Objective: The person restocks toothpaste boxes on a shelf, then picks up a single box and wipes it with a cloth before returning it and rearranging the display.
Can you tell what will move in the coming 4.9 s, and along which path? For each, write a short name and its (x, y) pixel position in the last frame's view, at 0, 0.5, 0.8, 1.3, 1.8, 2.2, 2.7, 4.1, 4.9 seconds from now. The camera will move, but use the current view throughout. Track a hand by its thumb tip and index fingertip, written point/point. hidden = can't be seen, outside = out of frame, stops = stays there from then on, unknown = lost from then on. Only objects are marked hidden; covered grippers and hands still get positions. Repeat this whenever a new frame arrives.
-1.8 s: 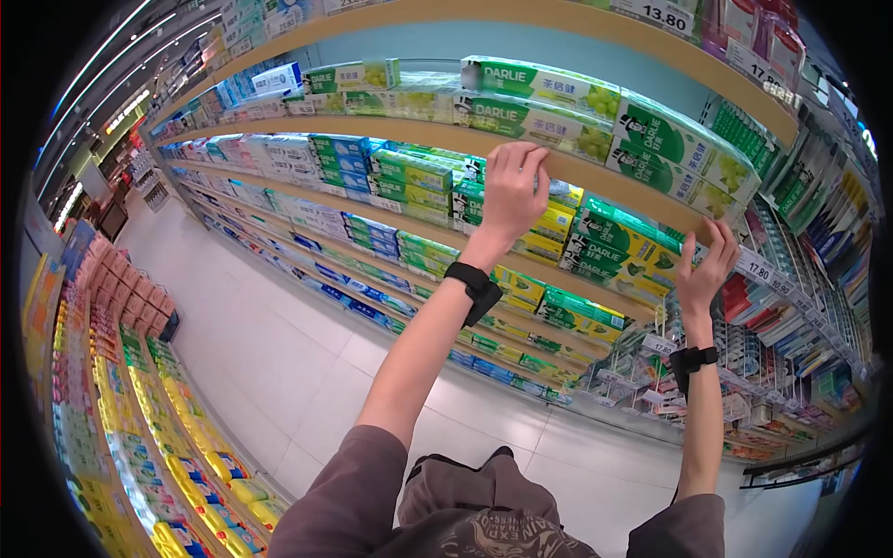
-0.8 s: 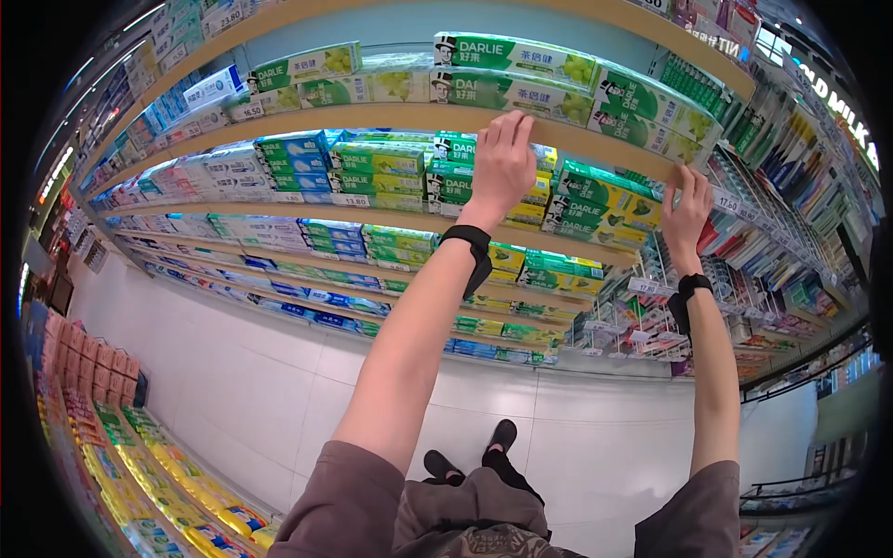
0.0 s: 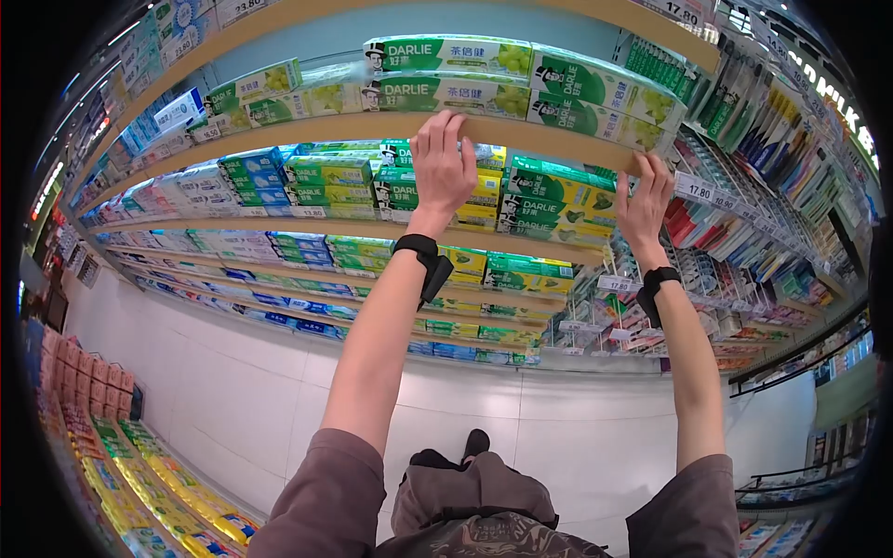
green and yellow Darlie toothpaste box: (477, 155) (477, 155) (477, 155) (477, 155) (477, 155) (489, 156) (484, 154) (429, 146) (410, 142)
left hand: (467, 140)/(464, 118) (468, 138)/(463, 115) (467, 140)/(462, 117) (464, 175)/(457, 152) (474, 159)/(448, 139) (472, 149)/(447, 154) (457, 147)/(442, 140) (426, 150)/(428, 145) (421, 152)/(429, 147)
right hand: (622, 175)/(638, 154) (623, 175)/(641, 153) (620, 175)/(640, 154) (621, 174)/(640, 154) (624, 176)/(641, 155) (623, 176)/(641, 156) (623, 175)/(640, 156) (537, 202)/(540, 173) (450, 144)/(465, 162)

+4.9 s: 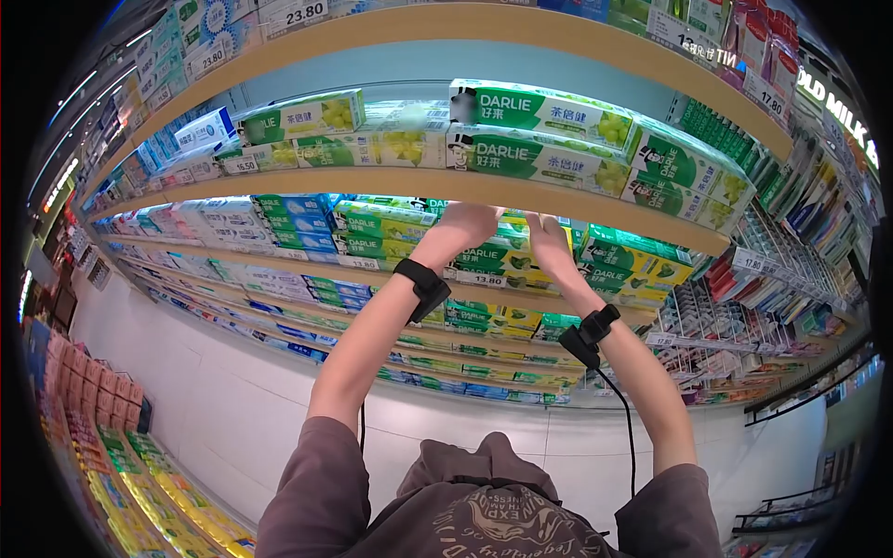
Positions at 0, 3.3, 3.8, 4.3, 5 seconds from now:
gray cloth: hidden hidden hidden (570, 252) (605, 329)
green and yellow Darlie toothpaste box: (508, 216) hidden hidden (448, 208) (450, 209)
right hand: (526, 205)/(533, 221) (611, 404)/(609, 400) (595, 380)/(593, 372) (582, 324)/(602, 288) (599, 344)/(608, 309)

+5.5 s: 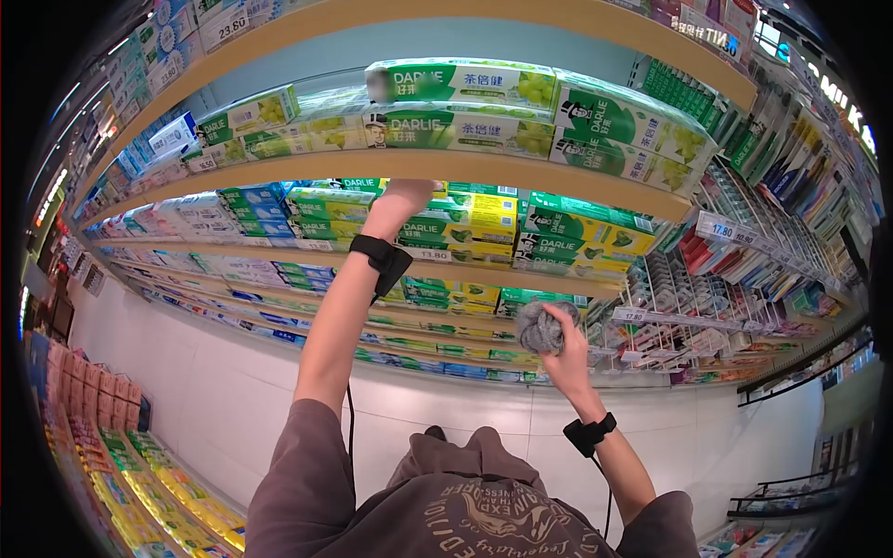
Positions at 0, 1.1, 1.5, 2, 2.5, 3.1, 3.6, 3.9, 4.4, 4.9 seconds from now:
gray cloth: (543, 326) (575, 317) (572, 308) (567, 307) (564, 303) (565, 302) (561, 302) (560, 303) (564, 306) (567, 308)
green and yellow Darlie toothpaste box: (384, 186) (443, 188) stops
left hand: (437, 182)/(435, 177) (480, 258)/(484, 245) (449, 288)/(453, 269) stops
right hand: (543, 344)/(546, 307) (573, 325)/(583, 289) (579, 317)/(578, 284) (569, 315)/(574, 283) (562, 313)/(576, 281) (564, 312)/(577, 280) (559, 312)/(575, 280) (559, 312)/(576, 281) (566, 317)/(576, 283) (571, 320)/(578, 284)

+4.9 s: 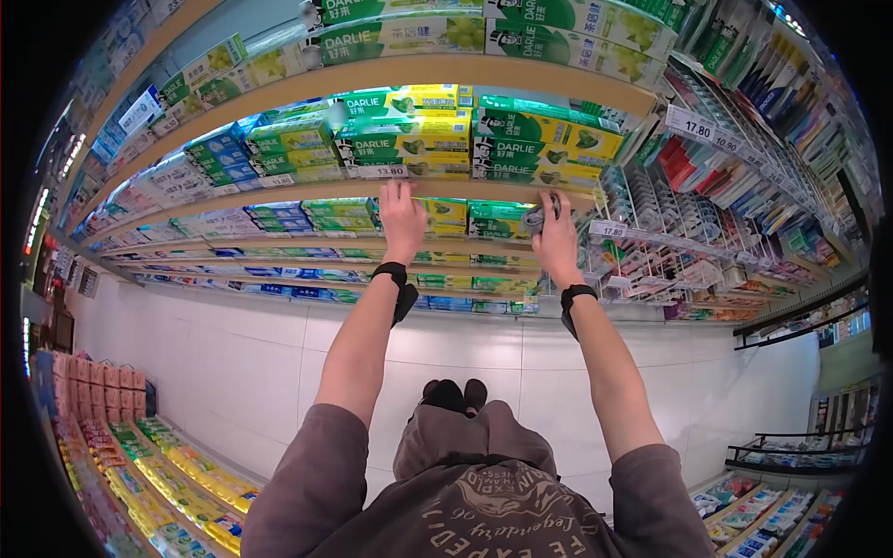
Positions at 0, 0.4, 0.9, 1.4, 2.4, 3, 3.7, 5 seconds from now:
gray cloth: (536, 219) (550, 224) (548, 223) (547, 224) (595, 212) (614, 145) (607, 164) (605, 175)
left hand: (408, 199)/(411, 187) (411, 202)/(413, 187) (412, 206)/(412, 188) (412, 205)/(412, 188) (423, 195)/(425, 173) (511, 124)/(510, 93) (496, 125)/(511, 100) (496, 126)/(508, 97)
right hand: (542, 233)/(545, 192) (561, 235)/(557, 194) (551, 232)/(557, 195) (552, 234)/(558, 196) (601, 223)/(602, 184) (613, 149)/(625, 117) (613, 158)/(604, 118) (616, 162)/(609, 121)

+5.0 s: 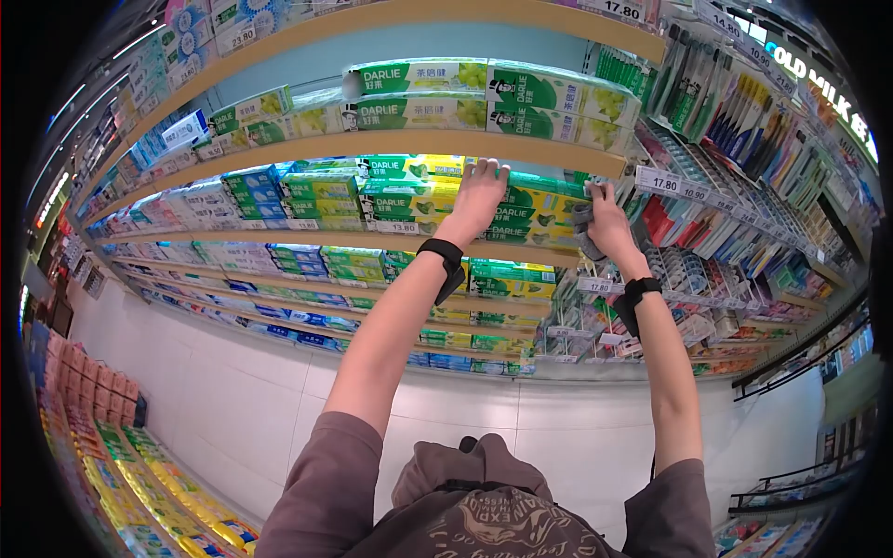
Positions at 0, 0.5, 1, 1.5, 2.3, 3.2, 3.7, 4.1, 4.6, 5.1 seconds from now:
gray cloth: (587, 233) (588, 261) (540, 338) (552, 314) (526, 277) (513, 241) (501, 300) (509, 350) (527, 267) (503, 280)
green and yellow Darlie toothpaste box: (544, 195) (536, 213) (500, 271) (500, 290) (511, 293) (511, 299) (502, 300) (509, 292) (509, 301) (501, 300)
left hand: (495, 192)/(505, 167) (500, 224)/(494, 195) (493, 257)/(497, 258) (507, 278)/(508, 279) (493, 270)/(519, 275) (496, 275)/(523, 286) (486, 282)/(510, 287) (493, 278)/(522, 292) (491, 275)/(522, 286) (484, 274)/(513, 279)
right hand: (597, 222)/(590, 185) (600, 249)/(599, 216) (538, 330)/(537, 305) (540, 309)/(563, 286) (518, 282)/(530, 263) (513, 253)/(512, 237) (493, 306)/(497, 293) (499, 353)/(502, 343) (520, 273)/(523, 261) (498, 280)/(499, 271)

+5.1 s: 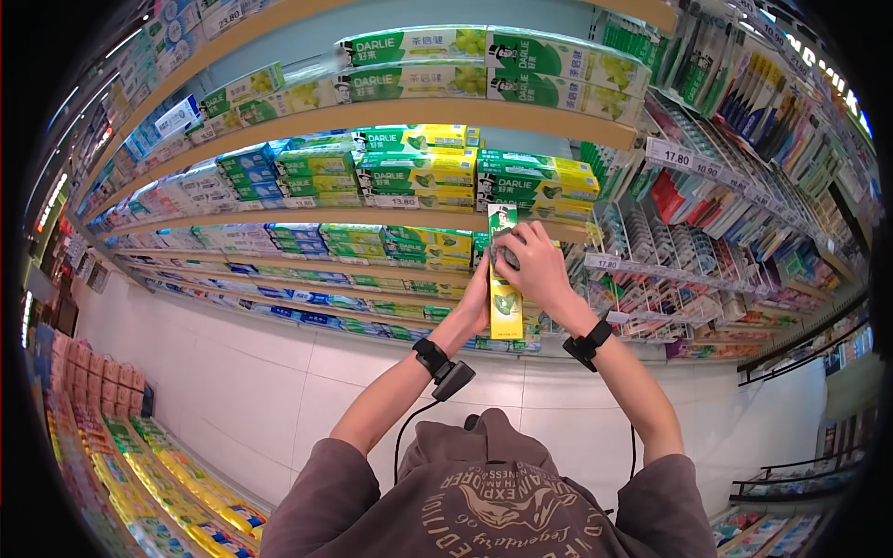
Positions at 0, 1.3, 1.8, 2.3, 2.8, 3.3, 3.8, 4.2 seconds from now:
gray cloth: (507, 255) (541, 289) (538, 285) (529, 280) (521, 201) (507, 250) (515, 312) (518, 335)
right hand: (502, 256)/(503, 246) (543, 279)/(544, 271) (538, 277)/(539, 267) (521, 286)/(526, 266) (526, 205)/(521, 187) (511, 264)/(505, 249) (512, 321)/(511, 312) (512, 335)/(514, 329)

